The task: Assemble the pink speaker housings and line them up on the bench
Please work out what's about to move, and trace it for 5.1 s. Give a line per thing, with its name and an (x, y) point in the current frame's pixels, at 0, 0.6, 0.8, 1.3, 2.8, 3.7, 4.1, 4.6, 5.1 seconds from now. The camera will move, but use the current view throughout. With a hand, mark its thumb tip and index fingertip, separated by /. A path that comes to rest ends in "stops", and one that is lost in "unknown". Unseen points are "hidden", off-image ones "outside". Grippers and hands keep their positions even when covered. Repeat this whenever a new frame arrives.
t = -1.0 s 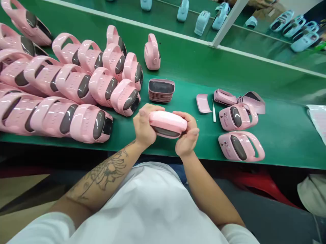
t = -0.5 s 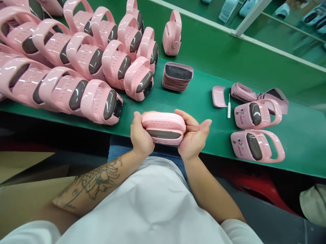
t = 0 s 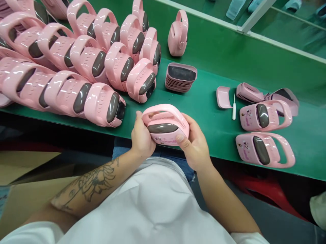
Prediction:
pink speaker housing with handle: (166, 126) (181, 133) (181, 132) (184, 129) (200, 138) (190, 124) (178, 123) (245, 41) (226, 55)
left hand: (136, 108)/(154, 112) (182, 147)/(182, 115) (184, 142)/(185, 117) (187, 140)/(185, 116) (201, 141)/(202, 125) (208, 118)/(194, 108) (168, 90)/(179, 109) (187, 82)/(190, 81) (175, 82)/(177, 69)
right hand: (177, 137)/(181, 115) (182, 141)/(189, 114) (183, 138)/(189, 116) unknown

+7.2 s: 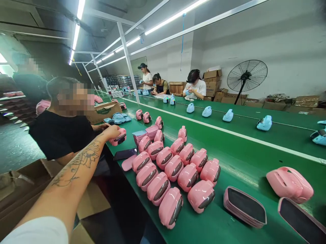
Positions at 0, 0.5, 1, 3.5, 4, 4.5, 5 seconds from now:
pink speaker housing with handle: (289, 184) (289, 184) (289, 184) hidden (135, 126) (138, 128) (141, 131)
pink speaker housing with handle: (118, 136) hidden hidden (128, 140) stops
curved pink cover with black lining: hidden (299, 222) (283, 215) hidden hidden (288, 217) (308, 222)

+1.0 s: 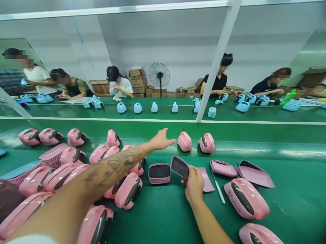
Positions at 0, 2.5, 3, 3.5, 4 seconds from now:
pink speaker housing with handle: (184, 142) hidden outside (6, 171) (18, 171)
curved pink cover with black lining: (181, 167) hidden hidden (181, 166) (188, 163)

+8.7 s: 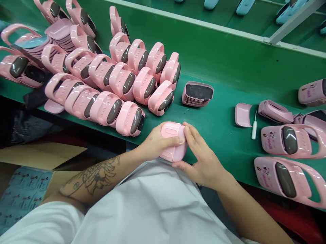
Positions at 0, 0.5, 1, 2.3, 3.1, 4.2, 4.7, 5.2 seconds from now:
pink speaker housing with handle: (172, 142) (173, 142) (171, 146) (173, 152) (171, 169) (188, 146) (193, 154) (194, 152)
left hand: (187, 140)/(182, 127) (187, 143)/(175, 124) (185, 156)/(174, 129) (167, 178)/(173, 137) (171, 196)/(173, 152) (191, 166)/(192, 133) (198, 175)/(198, 145) (196, 172)/(195, 140)
right hand: (172, 164)/(185, 127) (172, 169)/(185, 126) (167, 172)/(181, 142) (173, 169)/(188, 152) (168, 188)/(187, 177) (188, 162)/(193, 133) (194, 165)/(197, 140) (196, 162)/(195, 138)

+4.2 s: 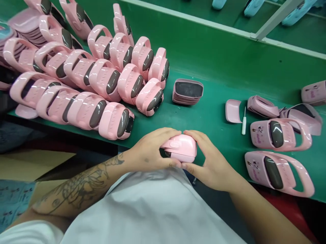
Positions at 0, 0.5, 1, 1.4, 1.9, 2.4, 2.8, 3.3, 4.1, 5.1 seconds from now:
pink speaker housing with handle: (179, 147) (184, 155) (186, 154) (189, 152) (201, 147) (195, 146) (193, 145) (196, 146) (194, 142) (209, 120)
left hand: (182, 168)/(183, 134) (190, 177)/(190, 145) (188, 173)/(186, 141) (193, 172)/(186, 144) (188, 165)/(189, 134) (188, 162)/(189, 129) (192, 168)/(199, 125) (192, 169)/(199, 129) (186, 118)/(194, 123) (183, 102)/(196, 107)
right hand: (180, 164)/(184, 133) (186, 166)/(188, 140) (188, 164)/(187, 138) (185, 163)/(183, 141) (217, 157)/(216, 136) (198, 156)/(213, 134) (192, 155)/(199, 131) (193, 156)/(194, 134) (183, 148)/(201, 131) (239, 132)/(238, 103)

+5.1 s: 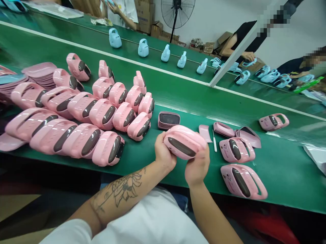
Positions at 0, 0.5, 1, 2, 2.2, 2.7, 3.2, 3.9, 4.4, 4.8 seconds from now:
pink speaker housing with handle: (184, 142) (190, 162) (172, 140) (203, 105) stops
pink speaker housing with handle: (140, 82) (140, 82) (140, 82) (148, 84) (149, 85) (155, 88) (153, 175) (151, 170) (151, 172) (149, 176)
curved pink cover with black lining: (169, 119) (169, 119) (169, 119) (168, 119) (175, 113) (194, 115) (171, 153) (159, 171) (159, 174) (157, 179)
left hand: (166, 130)/(175, 133) (166, 181)/(186, 136) (146, 122)/(159, 124) (152, 82)/(141, 83) (155, 89)/(147, 83) (140, 52)/(146, 75) (143, 156)/(149, 164) (156, 171)/(161, 160) (158, 175)/(160, 155) (158, 179)/(159, 159)
right hand: (202, 150)/(200, 130) (249, 161)/(189, 135) (175, 152)/(181, 129) (173, 112)/(175, 113) (183, 111)/(183, 113) (202, 119)/(202, 122) (183, 160)/(187, 159) (159, 190)/(159, 178) (155, 193)/(160, 160) (155, 195)/(156, 165)

